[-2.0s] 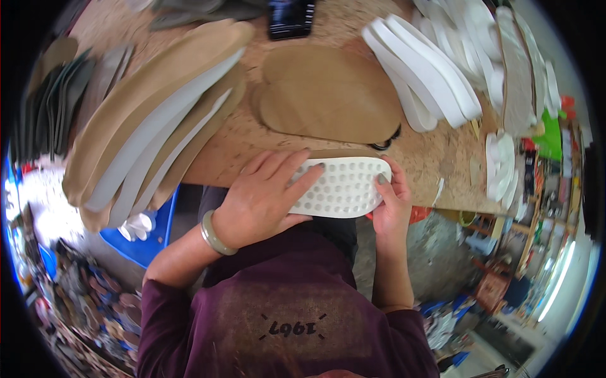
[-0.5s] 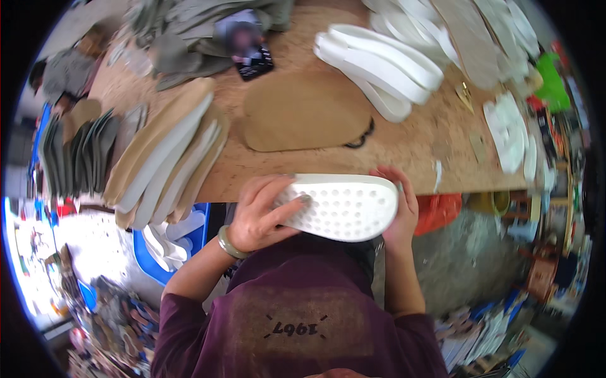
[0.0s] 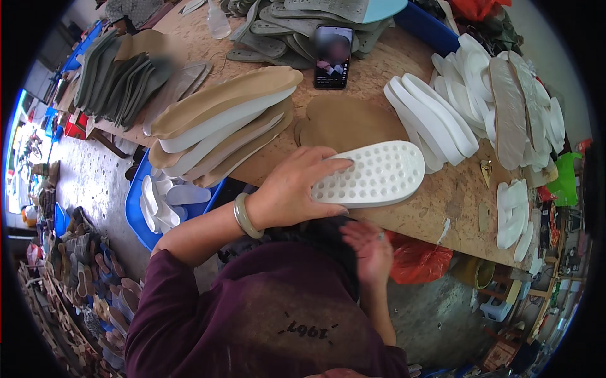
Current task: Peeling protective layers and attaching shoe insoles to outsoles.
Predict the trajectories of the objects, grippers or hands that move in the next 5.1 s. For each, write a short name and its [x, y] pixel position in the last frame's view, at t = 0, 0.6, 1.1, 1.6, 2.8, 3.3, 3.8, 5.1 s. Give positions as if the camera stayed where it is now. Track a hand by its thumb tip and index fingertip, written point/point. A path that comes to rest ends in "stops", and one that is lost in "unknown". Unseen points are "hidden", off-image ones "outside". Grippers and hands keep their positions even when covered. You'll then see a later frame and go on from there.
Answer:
white dimpled outsole: [360, 175] [343, 200] [336, 211] [351, 189] hidden hidden hidden hidden
tan insole sheet: hidden [366, 165] [358, 177] [370, 220] [336, 190] stops
left hand: [334, 210]/[348, 164] [309, 232]/[327, 194] [298, 239]/[312, 208] [323, 232]/[326, 189] [323, 215]/[327, 177] [314, 212]/[332, 192] [326, 228]/[339, 204] [309, 218]/[321, 191]
right hand: [382, 232]/[364, 216] [428, 212]/[381, 171] [426, 216]/[384, 171] [375, 253]/[363, 190] [335, 216]/[334, 190] [344, 230]/[341, 197] [349, 234]/[349, 203] [350, 234]/[361, 199]

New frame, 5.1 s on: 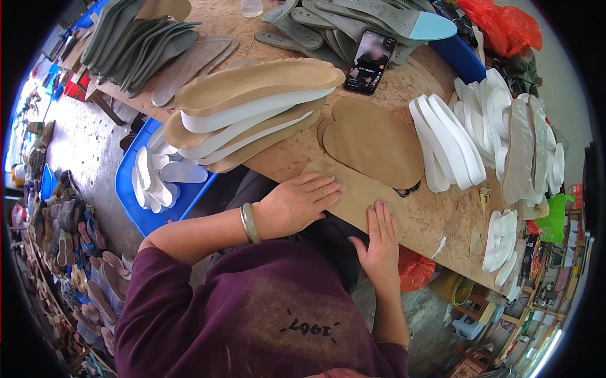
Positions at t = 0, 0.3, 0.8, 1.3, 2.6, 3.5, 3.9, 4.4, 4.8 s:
white dimpled outsole: hidden hidden hidden hidden hidden [232, 37] [156, 53] [213, 65] hidden
tan insole sheet: [354, 197] [354, 197] [354, 197] [354, 197] [351, 197] [256, 2] [162, 30] [223, 50] [253, 63]
left hand: [320, 218]/[337, 194] [329, 217]/[346, 197] [322, 210]/[337, 197] [309, 205]/[324, 192] [326, 211]/[337, 206] [150, 68]/[158, 42] [128, 69]/[129, 57] [198, 69]/[201, 62] [229, 85]/[233, 76]
right hand: [354, 239]/[372, 208] [345, 231]/[359, 201] [351, 225]/[355, 200] [358, 234]/[367, 210] [351, 233]/[360, 212] [314, 253]/[317, 225] [320, 220]/[318, 205] [335, 196]/[333, 188] [326, 197]/[321, 190]

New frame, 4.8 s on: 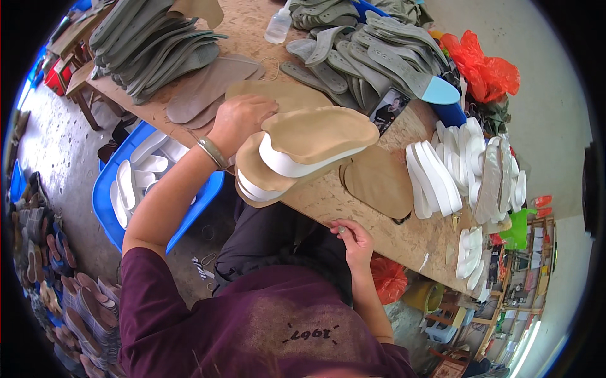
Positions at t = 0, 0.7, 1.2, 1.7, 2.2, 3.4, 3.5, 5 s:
tan insole sheet: hidden hidden [183, 18] [383, 248] [404, 248] [406, 264] [406, 265] [377, 225]
tan insole sheet: hidden hidden hidden hidden hidden [370, 182] [382, 193] [309, 233]
translucent protective film: hidden hidden [234, 16] [388, 247] [404, 244] hidden hidden [380, 221]
left hand: [268, 117]/[273, 108] [215, 138]/[204, 125] [140, 14]/outside [352, 231]/[349, 214] [386, 277]/[404, 229] [359, 205]/[368, 181] [371, 212]/[378, 183] [258, 240]/[262, 230]
right hand: [342, 227]/[337, 222] [338, 230]/[334, 226] [334, 235]/[331, 226] [406, 258]/[407, 235] [390, 260]/[401, 230] [432, 271]/[434, 267] [432, 273]/[434, 269] [400, 212]/[399, 206]

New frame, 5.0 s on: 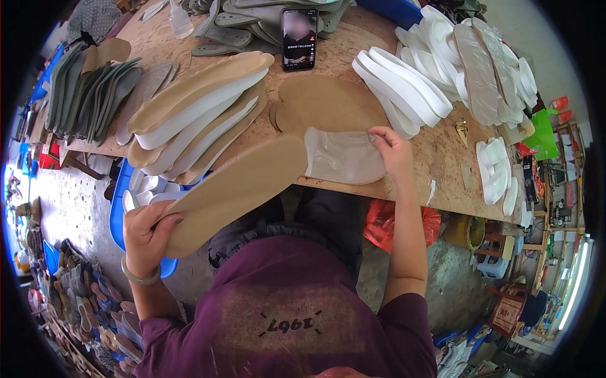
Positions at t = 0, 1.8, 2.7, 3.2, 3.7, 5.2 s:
tan insole sheet: [336, 161] [304, 168] [304, 168] [304, 168] [304, 168] [355, 180]
tan insole sheet: [232, 194] [321, 192] [332, 207] [323, 231] [345, 137] [323, 164]
translucent protective film: [345, 156] [399, 234] hidden hidden hidden hidden
translucent protective film: hidden [353, 170] [370, 170] [403, 236] hidden [451, 221]
left hand: [176, 216]/[177, 205] [310, 187]/[335, 199] [333, 190]/[345, 165] [291, 216]/[320, 201] [296, 148]/[305, 115] [269, 192]/[274, 191]
right hand: [374, 138]/[369, 131] [364, 182]/[363, 160] [337, 220]/[359, 187] [413, 236]/[417, 229] [401, 151]/[402, 136] [329, 195]/[331, 187]

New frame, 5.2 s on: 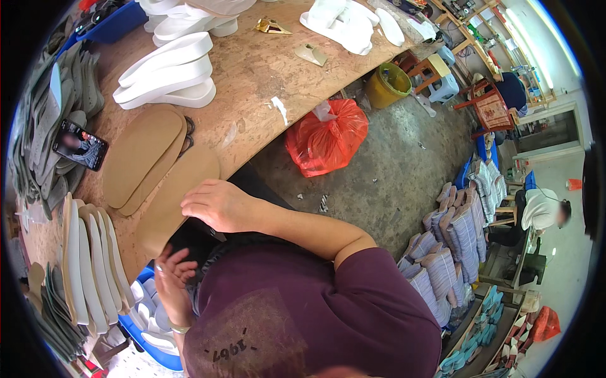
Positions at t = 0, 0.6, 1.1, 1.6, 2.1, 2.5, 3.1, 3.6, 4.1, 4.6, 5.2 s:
tan insole sheet: [175, 203] [169, 198] [161, 197] [160, 219] [149, 193] [148, 142] [138, 155] stops
tan insole sheet: [180, 194] [176, 189] [189, 170] [178, 194] [181, 149] [279, 57] [194, 162] [180, 200] stops
white outsole: hidden hidden hidden hidden hidden hidden [329, 23] [352, 25] [371, 7] [345, 31] [347, 26]
left hand: [164, 261]/[173, 251] [153, 251]/[143, 238] [154, 220]/[148, 211] [153, 221]/[148, 212] [137, 198]/[143, 194] [118, 181]/[123, 173] [140, 230]/[125, 217] [187, 242]/[177, 224] [190, 244]/[178, 225] [186, 248]/[175, 232] [202, 212]/[187, 191]
right hand: [194, 218]/[188, 212] [148, 250]/[149, 237] [159, 203]/[156, 204] [157, 203]/[156, 201] [191, 140]/[175, 138] [349, 55]/[336, 33] [175, 200]/[169, 197] [342, 47]/[356, 27] [360, 23]/[377, 19] [337, 57]/[354, 40] [354, 28]/[367, 22]

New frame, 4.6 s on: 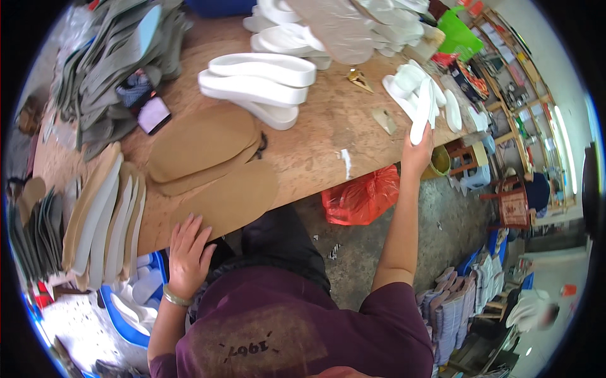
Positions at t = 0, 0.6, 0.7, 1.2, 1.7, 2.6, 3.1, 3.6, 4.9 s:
white outsole: [423, 112] [425, 106] [425, 106] [425, 106] [425, 106] [425, 106] [425, 106] [425, 106] [427, 96]
white outsole: [453, 111] [453, 111] [453, 111] [457, 110] [449, 112] [478, 102] [315, 135] [293, 167] [271, 53]
left hand: [212, 247]/[210, 230] [242, 223]/[237, 198] [243, 230]/[232, 203] [260, 232]/[245, 199] [254, 236]/[236, 202] [255, 232]/[238, 200] [269, 230]/[251, 190] [310, 244]/[287, 182] [293, 223]/[295, 196]
right hand: [406, 131]/[427, 121] [428, 106]/[440, 104] [440, 111]/[454, 116] [454, 121]/[454, 119] [454, 128]/[455, 130] [465, 118]/[475, 120] [346, 175]/[349, 148] [283, 224]/[269, 213] [406, 108]/[423, 94]

